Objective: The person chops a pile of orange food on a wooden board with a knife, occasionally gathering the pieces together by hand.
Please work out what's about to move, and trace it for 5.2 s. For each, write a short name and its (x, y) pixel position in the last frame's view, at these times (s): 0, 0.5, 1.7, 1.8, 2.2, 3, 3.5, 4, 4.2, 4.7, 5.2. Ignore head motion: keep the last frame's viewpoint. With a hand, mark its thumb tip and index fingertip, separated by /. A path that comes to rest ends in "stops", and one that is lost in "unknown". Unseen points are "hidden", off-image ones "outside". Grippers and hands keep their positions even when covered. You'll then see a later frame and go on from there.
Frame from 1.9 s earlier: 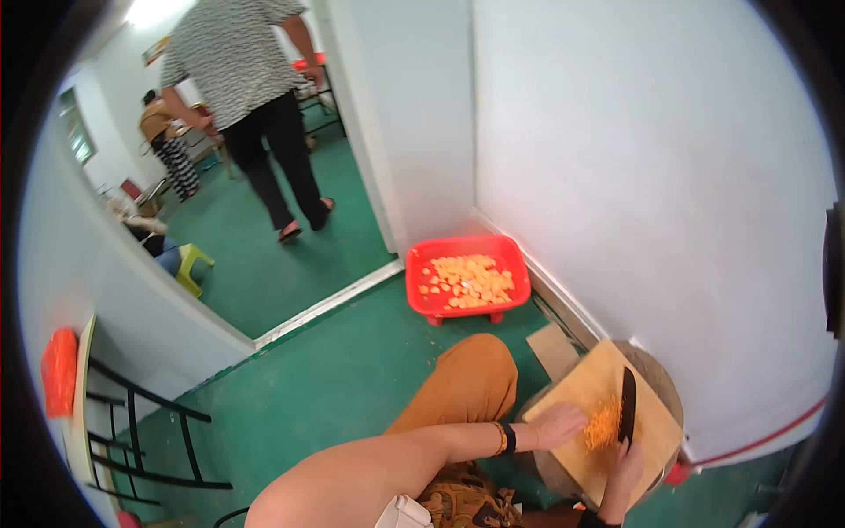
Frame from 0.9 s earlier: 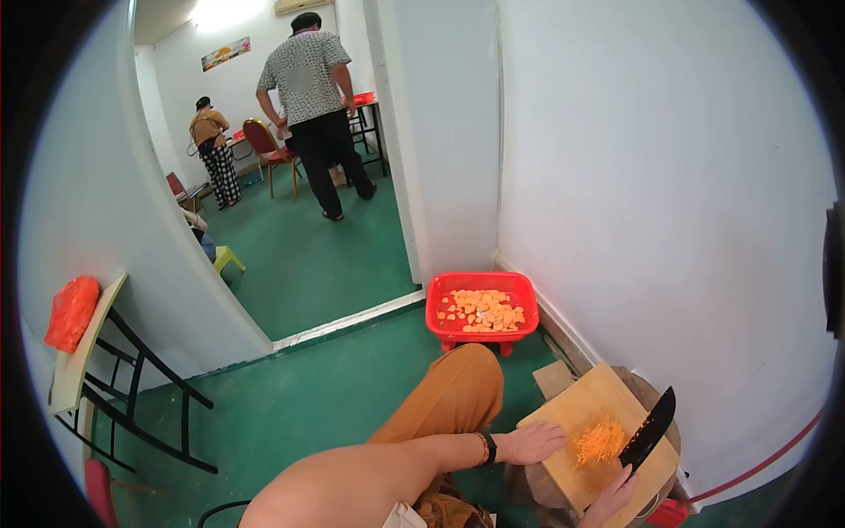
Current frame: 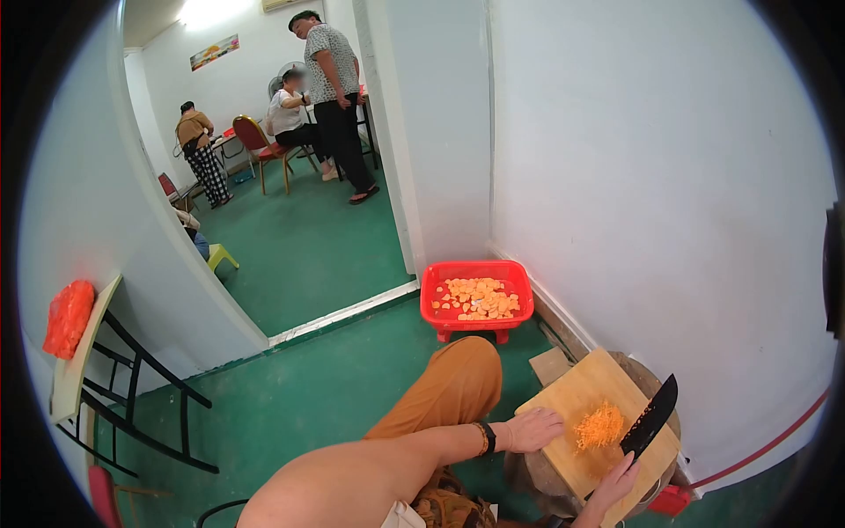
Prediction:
black kitchen knife with dark green handle: (646, 426) (646, 422) (605, 452) (609, 456) (614, 459) (608, 422) (611, 418) (619, 415) (615, 417) (613, 413) (609, 405)
left hand: (548, 437)/(561, 429) (547, 437)/(559, 429) (554, 446)/(564, 438) (555, 445)/(564, 437) (568, 430)/(578, 415) stops
right hand: (633, 454)/(624, 459) (632, 451)/(628, 457) (589, 477)/(578, 487) (591, 482)/(581, 491) (595, 481)/(589, 491) (599, 444)/(599, 455) (603, 440)/(603, 451) (609, 438)/(608, 450) (607, 439)/(606, 451) (605, 436)/(605, 446) (603, 431)/(604, 441)

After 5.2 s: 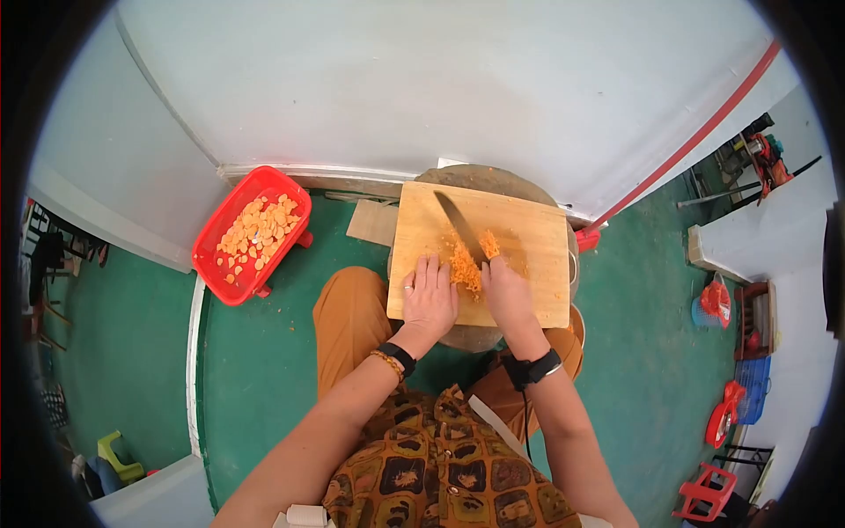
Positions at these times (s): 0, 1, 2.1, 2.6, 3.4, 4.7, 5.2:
black kitchen knife with dark green handle: (467, 238) (462, 243) (492, 259) (490, 264) (494, 253) (489, 261) (494, 262)
left hand: (452, 288)/(444, 263) (452, 287)/(445, 262) (453, 262)/(447, 257) (458, 258)/(453, 252) (458, 249)/(453, 243) (456, 254)/(454, 249) (456, 257)/(455, 251)
right hand: (484, 266)/(494, 273) (482, 269)/(492, 274) (506, 267)/(508, 265) (504, 267)/(504, 266) (501, 259)/(507, 258) (501, 265)/(504, 264) (504, 267)/(507, 267)

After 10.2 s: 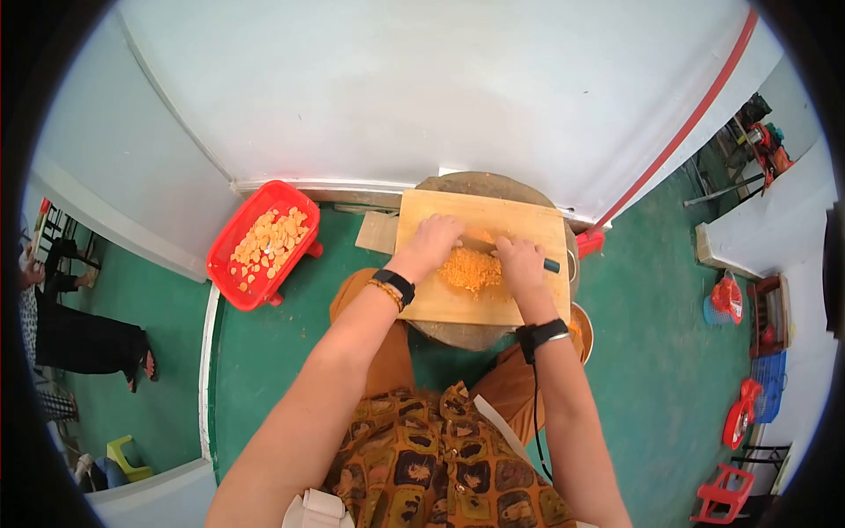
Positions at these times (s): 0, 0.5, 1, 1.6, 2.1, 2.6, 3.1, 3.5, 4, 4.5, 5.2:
black kitchen knife with dark green handle: (487, 247) (489, 252) (483, 262) (479, 275) (479, 272) (480, 277) (477, 285) (476, 285) (474, 309) (481, 271) (482, 263)
left hand: (455, 241)/(453, 236) (453, 248)/(452, 244) (450, 255)/(448, 249) (446, 263)/(444, 259) (443, 268)/(441, 262) (442, 273)/(440, 267) (439, 280)/(440, 275) (439, 276)/(440, 273) (436, 300)/(435, 296) (449, 263)/(447, 257) (450, 254)/(448, 249)
right hand: (496, 252)/(502, 251) (496, 259)/(502, 258) (492, 267)/(498, 266) (490, 277)/(496, 276) (490, 278)/(494, 278) (491, 281)/(494, 281) (489, 289)/(492, 291) (490, 290)/(491, 290) (483, 311)/(490, 310) (493, 274)/(498, 275) (492, 268)/(499, 268)

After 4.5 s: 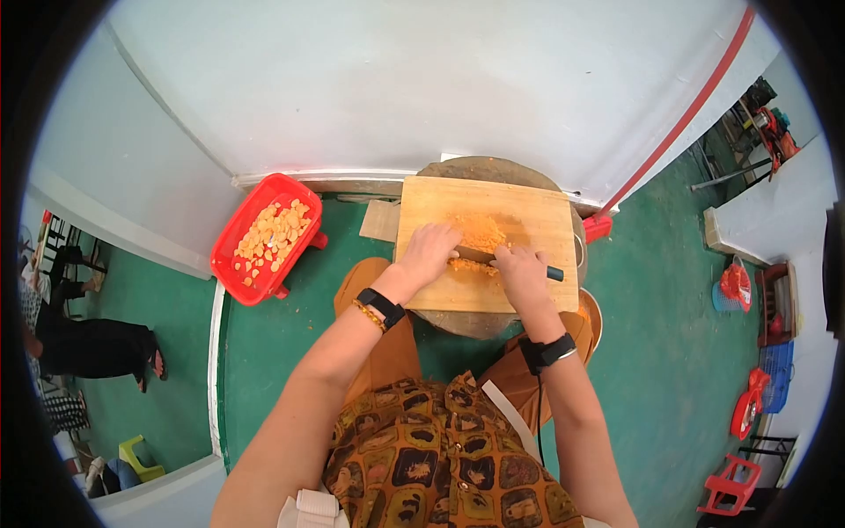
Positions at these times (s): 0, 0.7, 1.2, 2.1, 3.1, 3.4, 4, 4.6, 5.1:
black kitchen knife with dark green handle: (486, 257) (487, 250) (488, 246) (491, 239) (492, 235) (492, 233) (499, 211) (498, 234) (490, 245)
left hand: (453, 250)/(450, 244) (454, 241)/(451, 236) (455, 242)/(452, 236) (457, 237)/(454, 233) (460, 228)/(457, 223) (460, 224)/(457, 221) (464, 208)/(462, 203) (459, 228)/(461, 221) (455, 237)/(453, 232)
right hand: (498, 261)/(503, 261) (497, 255)/(505, 254) (498, 249)/(506, 248) (499, 246)/(506, 245) (501, 239)/(509, 237) (502, 236)/(509, 235) (510, 219)/(516, 216) (505, 241)/(513, 240) (499, 250)/(506, 249)

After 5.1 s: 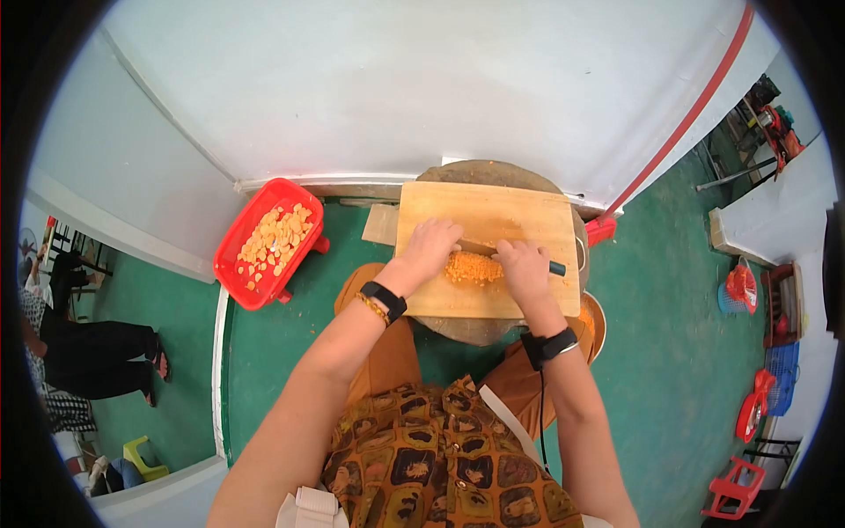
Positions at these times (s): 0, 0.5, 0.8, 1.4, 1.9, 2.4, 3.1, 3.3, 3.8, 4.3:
black kitchen knife with dark green handle: (488, 251) (485, 256) (484, 259) (484, 260) (479, 276) (482, 264) (486, 256) (484, 257) (485, 250) (487, 248)
left hand: (454, 243)/(451, 238) (451, 248)/(450, 244) (448, 252)/(447, 248) (445, 258)/(444, 252) (438, 269)/(439, 265) (445, 258)/(443, 253) (448, 253)/(449, 247) (448, 252)/(448, 246) (450, 246)/(449, 241) (451, 245)/(449, 240)
right hand: (498, 256)/(505, 255) (497, 259)/(504, 259) (494, 262)/(501, 262) (495, 266)/(499, 265) (493, 280)/(496, 281) (493, 268)/(498, 270) (496, 261)/(501, 261) (495, 261)/(501, 261) (496, 255)/(503, 253) (497, 254)/(504, 254)

